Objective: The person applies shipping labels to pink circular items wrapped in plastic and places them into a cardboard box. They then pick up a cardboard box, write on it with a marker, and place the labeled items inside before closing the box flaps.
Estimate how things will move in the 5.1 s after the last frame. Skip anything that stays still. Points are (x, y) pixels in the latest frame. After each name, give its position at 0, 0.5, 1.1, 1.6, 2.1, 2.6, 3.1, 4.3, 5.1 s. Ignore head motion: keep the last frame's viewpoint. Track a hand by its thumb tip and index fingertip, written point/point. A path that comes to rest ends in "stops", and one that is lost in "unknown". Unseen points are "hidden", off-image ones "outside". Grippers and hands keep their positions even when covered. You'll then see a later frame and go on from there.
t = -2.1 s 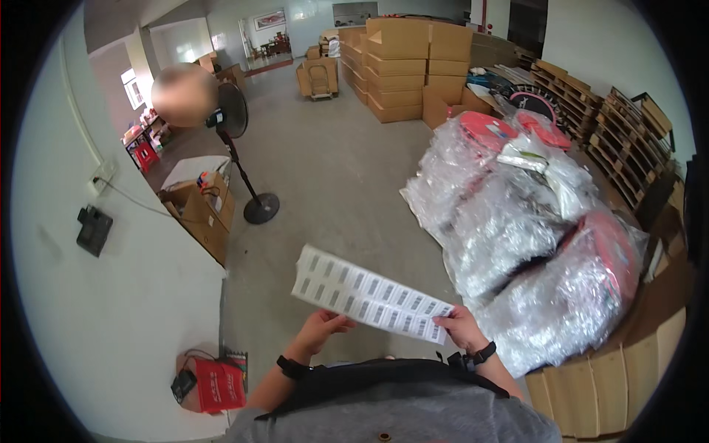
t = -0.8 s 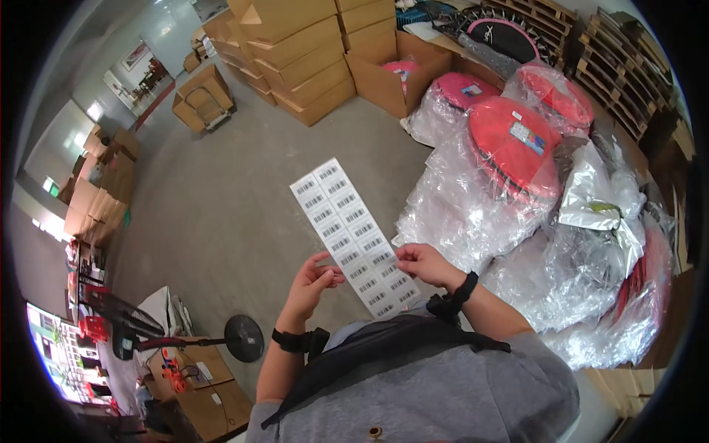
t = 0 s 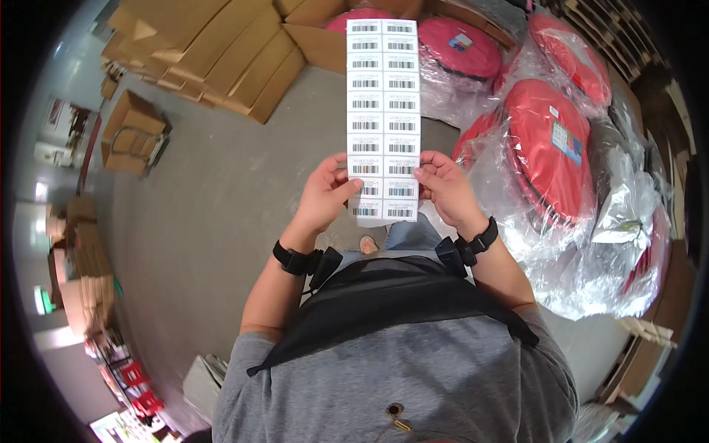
white barcode label sheet: (383, 122) (417, 20) outside outside outside outside outside outside outside
left hand: (361, 182)/(357, 156) (385, 63)/(387, 48) (413, 11)/(422, 6) outside outside outside outside outside (514, 5)/(514, 4)
right hand: (417, 169)/(412, 161) (439, 50)/(437, 46) (468, 5)/outside unknown

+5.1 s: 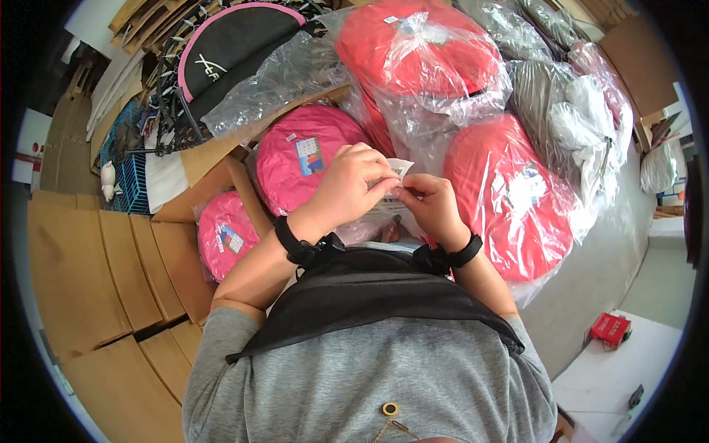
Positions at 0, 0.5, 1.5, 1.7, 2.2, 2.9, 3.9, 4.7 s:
white barcode label sheet: (397, 179) (482, 185) (507, 181) stops
pink round item in plastic wrap: (305, 157) (305, 157) (305, 157) (305, 157) (305, 157) (305, 171) (317, 185) (318, 182)
small white barcode sticker: (399, 168) (361, 136) (279, 186) (288, 181) (319, 132) (305, 136) (311, 160) (312, 159)
left hand: (393, 183)/(390, 178) (350, 139)/(348, 138) (287, 200)/(283, 192) (275, 205)/(271, 200) (297, 219)/(292, 221) (318, 225)/(315, 226) (328, 243)/(326, 247) (323, 244)/(308, 251)
right hand: (397, 191)/(399, 185) (519, 168)/(519, 167) (291, 181)/(291, 183) (294, 173)/(296, 173) (320, 131)/(323, 133) (305, 136)/(308, 134) (309, 163)/(316, 158) (322, 146)/(321, 142)

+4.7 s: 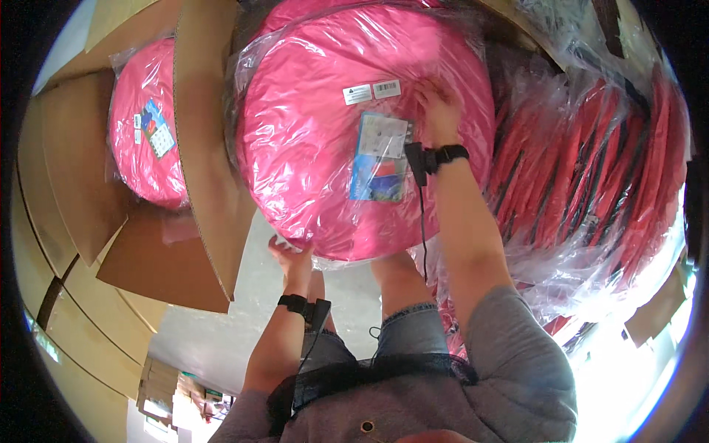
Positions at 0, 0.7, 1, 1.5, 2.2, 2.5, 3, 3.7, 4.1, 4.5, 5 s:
white barcode label sheet: (545, 367) (545, 367) (545, 367) (545, 367) (545, 367) (545, 367) (545, 367) (547, 357) (539, 355) (533, 332) (546, 396)
pink round item in plastic wrap: (363, 131) (361, 160) (367, 195) (201, 305) (49, 237) (143, 254) stops
small white barcode sticker: (387, 89) (389, 83) (394, 110) (125, 166) (75, 137) (125, 121) stops
small white barcode sticker: hidden hidden hidden hidden hidden hidden hidden (546, 337) (546, 337) (545, 320) (564, 377)
left hand: (310, 242)/(280, 235) (285, 275)/(282, 245) (257, 333)/(254, 293) (138, 435)/(125, 398) (64, 263)/(66, 240) (126, 240)/(126, 239) (215, 210)/(213, 178) (532, 333)/(542, 316) (518, 351)/(519, 343) (526, 349)/(531, 337) (557, 391)/(564, 390)
right hand: (427, 88)/(427, 77) (495, 190)/(482, 185) (520, 236)/(503, 227) (483, 367)/(443, 317) (467, 297)/(464, 287) (433, 323)/(431, 320) (440, 378)/(440, 375) (514, 355)/(513, 348) (531, 346)/(527, 340) (539, 332)/(535, 332) (553, 377)/(557, 371)

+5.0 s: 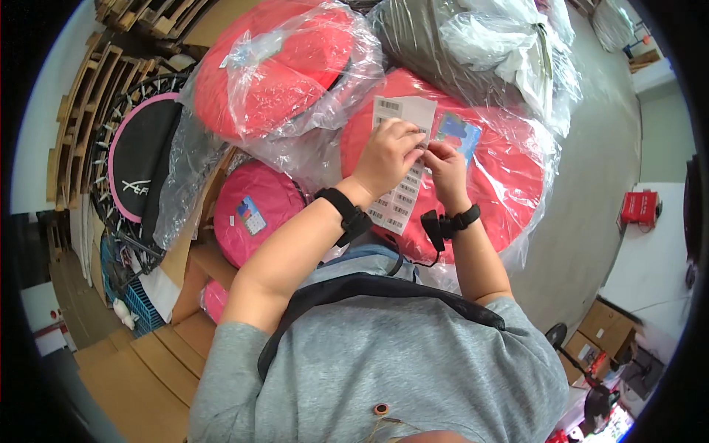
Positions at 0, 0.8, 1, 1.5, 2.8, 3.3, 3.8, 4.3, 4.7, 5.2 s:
white barcode label sheet: (401, 177) (434, 171) (426, 177) stops
pink round item in plastic wrap: (255, 212) (255, 212) (255, 212) (255, 212) (268, 225) (271, 224) (273, 221) (270, 216) (258, 221) (241, 279)
small white barcode sticker: (422, 133) (365, 119) (329, 141) (256, 232) (246, 195) (246, 196) (246, 196) (237, 195) (222, 203) (200, 274)
left hand: (416, 151)/(420, 137) (354, 121)/(353, 121) (319, 148)/(317, 147) (253, 252)/(247, 244) (285, 276)/(283, 276) (284, 276)/(282, 277) (276, 268)/(272, 271) (259, 256)/(259, 256) (238, 265)/(240, 263) (213, 333)/(211, 327)
right hand: (423, 150)/(420, 143) (452, 141)/(462, 135) (401, 145)/(412, 135) (256, 235)/(255, 238) (240, 201)/(244, 196) (243, 196)/(244, 184) (260, 182)/(259, 175) (300, 187)/(310, 189) (294, 195)/(297, 200) (270, 254)/(274, 253)

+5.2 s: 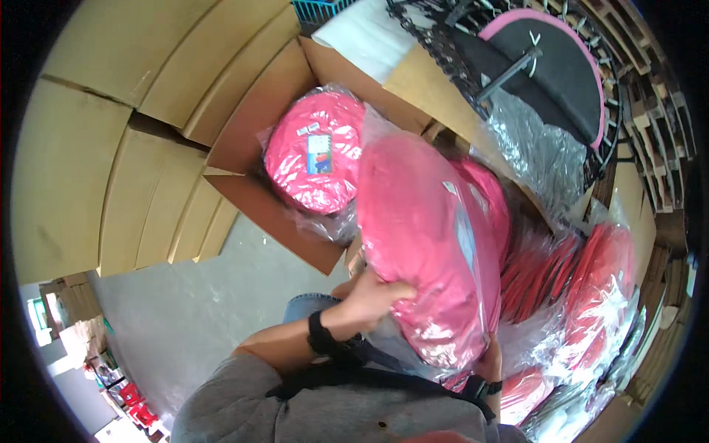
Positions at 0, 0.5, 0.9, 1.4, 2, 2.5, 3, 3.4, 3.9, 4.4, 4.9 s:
pink round item in plastic wrap: (429, 246) (322, 151) (337, 148) stops
small white barcode sticker: (454, 190) (299, 92) (309, 125) hidden hidden hidden hidden hidden hidden hidden hidden
left hand: (410, 292)/(411, 270) (263, 204)/(273, 196) (308, 223)/(303, 214) (334, 213)/(335, 210) (385, 260)/(387, 251) (361, 282)/(362, 283) (402, 291)/(404, 277) (360, 266)/(364, 261) (407, 292)/(409, 280) (391, 272)/(393, 265) (390, 268)/(392, 260)
right hand: (481, 337)/(476, 331) (414, 188)/(427, 183) (439, 342)/(446, 333) outside (478, 442)/(483, 439) (501, 423)/(512, 417) (498, 423)/(508, 417) (489, 427)/(499, 420) (481, 428)/(489, 421) (474, 429)/(480, 423) (468, 432)/(475, 425)

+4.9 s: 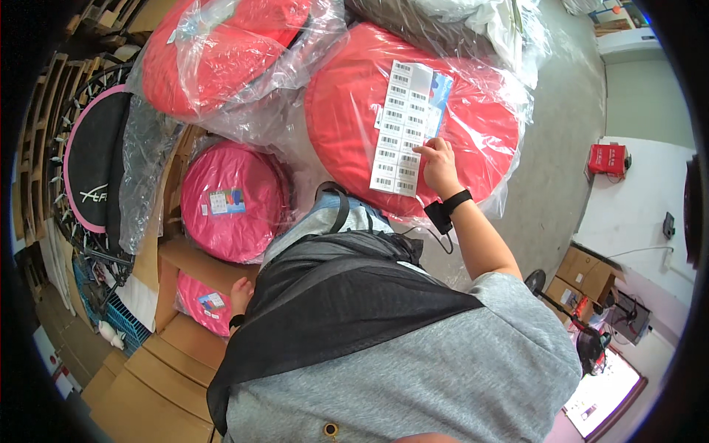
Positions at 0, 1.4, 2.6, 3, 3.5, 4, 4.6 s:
left hand: (247, 282)/(247, 276) (250, 284)/(250, 278) (251, 286)/(252, 281) (253, 289)/(253, 283) (268, 287)/(263, 283) (319, 316)/(313, 316) (459, 329)/(459, 329)
right hand: (430, 158)/(416, 151) (401, 186)/(388, 182) (405, 132)/(394, 121) (411, 108)/(402, 96) (428, 82)/(421, 70) (335, 204)/(328, 203) (318, 307)/(318, 302)

